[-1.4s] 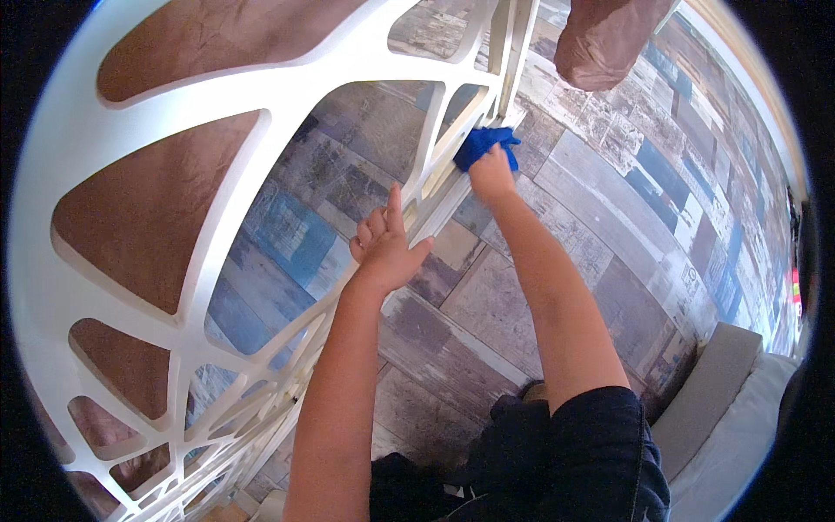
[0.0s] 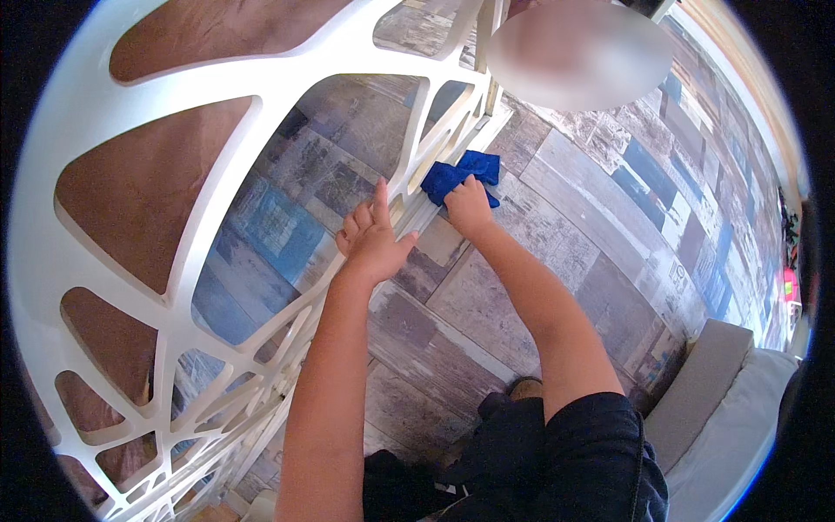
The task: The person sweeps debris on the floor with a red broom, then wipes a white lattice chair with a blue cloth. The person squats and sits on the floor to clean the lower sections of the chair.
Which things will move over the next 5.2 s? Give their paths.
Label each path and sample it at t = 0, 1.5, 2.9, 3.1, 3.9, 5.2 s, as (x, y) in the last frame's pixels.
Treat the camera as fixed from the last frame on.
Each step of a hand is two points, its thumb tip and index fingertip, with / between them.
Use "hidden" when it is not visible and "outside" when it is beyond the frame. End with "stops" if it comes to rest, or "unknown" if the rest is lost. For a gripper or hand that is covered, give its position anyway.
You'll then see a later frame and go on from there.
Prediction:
blue cloth: (461, 177) (474, 173) (373, 260) (372, 257) (398, 231) (490, 143)
left hand: (411, 238)/(376, 181) (410, 235)/(377, 179) (345, 333)/(297, 310) (368, 316)/(307, 301) (368, 319)/(308, 303) (428, 288)/(389, 272)
right hand: (452, 203)/(452, 204) (471, 187)/(472, 188) (386, 276)/(362, 265) (374, 278)/(365, 255) (406, 249)/(407, 240) (471, 164)/(476, 156)

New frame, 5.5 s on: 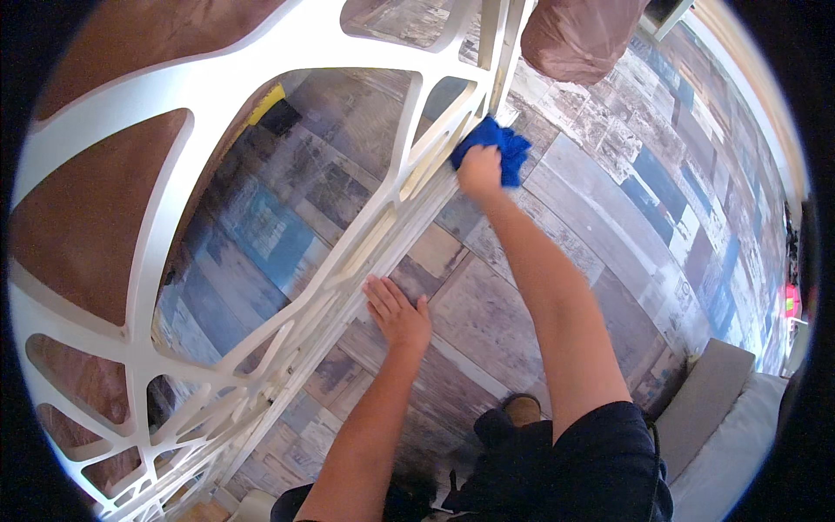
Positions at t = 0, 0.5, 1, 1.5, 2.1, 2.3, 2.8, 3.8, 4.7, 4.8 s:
blue cloth: (492, 146) (390, 272) (294, 314) (319, 321) (359, 272) (322, 309) (340, 301) (313, 349) (341, 336) (356, 311)
left hand: (423, 297)/(383, 279) (358, 344)/(341, 322) (286, 398)/(263, 389) (292, 388)/(254, 370) (282, 384)/(256, 366) (284, 387)/(256, 368) (289, 389)/(252, 368) (302, 399)/(259, 382) (297, 409)/(275, 391) (304, 413)/(286, 394)
right hand: (464, 164)/(472, 159) (401, 302)/(388, 280) (307, 342)/(303, 329) (327, 338)/(313, 327) (358, 296)/(355, 289) (328, 327)/(326, 318) (331, 335)/(336, 328) (313, 379)/(310, 365) (352, 348)/(352, 335) (360, 333)/(366, 323)

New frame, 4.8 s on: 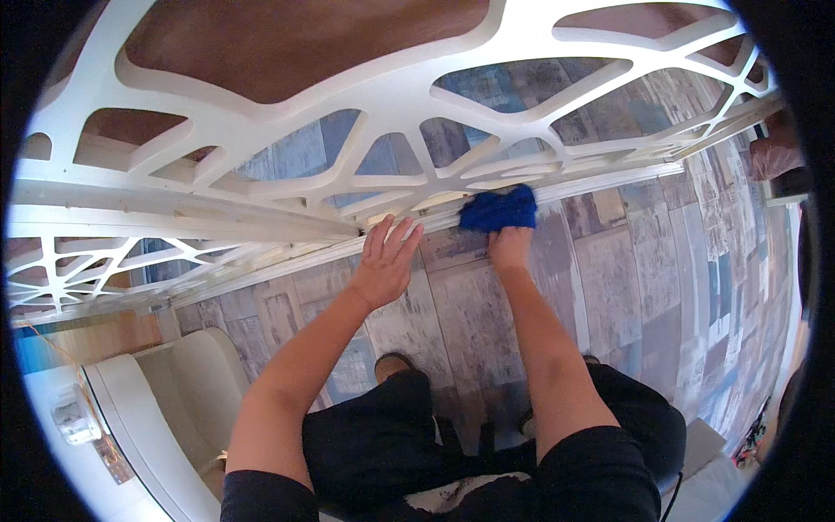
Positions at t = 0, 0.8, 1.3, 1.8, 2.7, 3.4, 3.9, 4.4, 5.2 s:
blue cloth: (500, 210) (391, 211) (367, 210) (356, 166) (326, 181) (277, 173) (291, 158) (354, 193) (358, 217)
left hand: (403, 262)/(418, 227) (371, 239)/(362, 210) (358, 237)/(345, 211) (298, 231)/(269, 214) (256, 204)/(242, 193) (234, 218)/(214, 179) (245, 225)/(241, 181) (307, 234)/(299, 209) (337, 260)/(328, 232)
right hand: (489, 230)/(497, 226) (390, 235)/(381, 214) (377, 235)/(379, 233) (345, 208)/(335, 187) (328, 225)/(305, 196) (281, 232)/(254, 190) (280, 226)/(294, 204) (326, 228)/(325, 202) (336, 227)/(345, 212)

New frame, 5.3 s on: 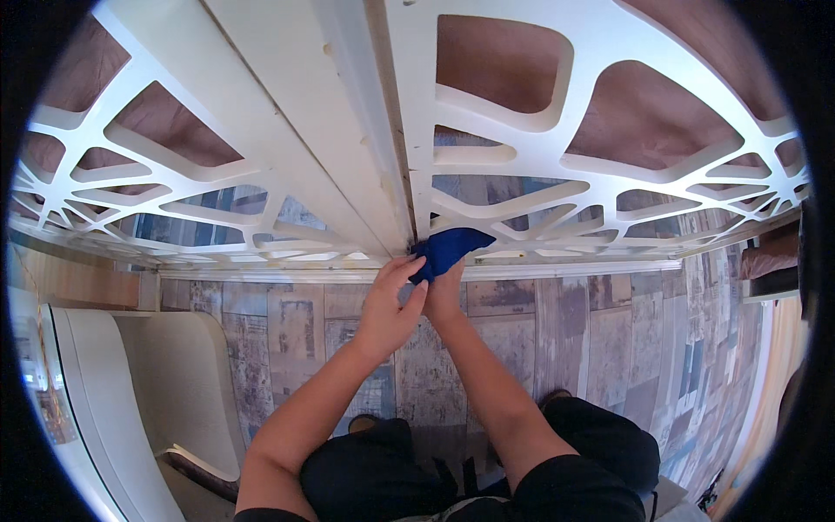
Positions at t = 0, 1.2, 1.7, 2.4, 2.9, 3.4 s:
blue cloth: (446, 249) (443, 236) (449, 253) (478, 253) (432, 269) (438, 261)
left hand: (424, 285)/(423, 258) (418, 273)/(425, 245) (440, 300)/(431, 266) (461, 308)/(447, 277) (431, 303)/(417, 288) (438, 301)/(422, 277)
right hand: (427, 250)/(433, 240) (423, 274)/(433, 265) (417, 280)/(430, 250) (457, 267)/(472, 239) (411, 293)/(417, 272) (424, 281)/(430, 271)

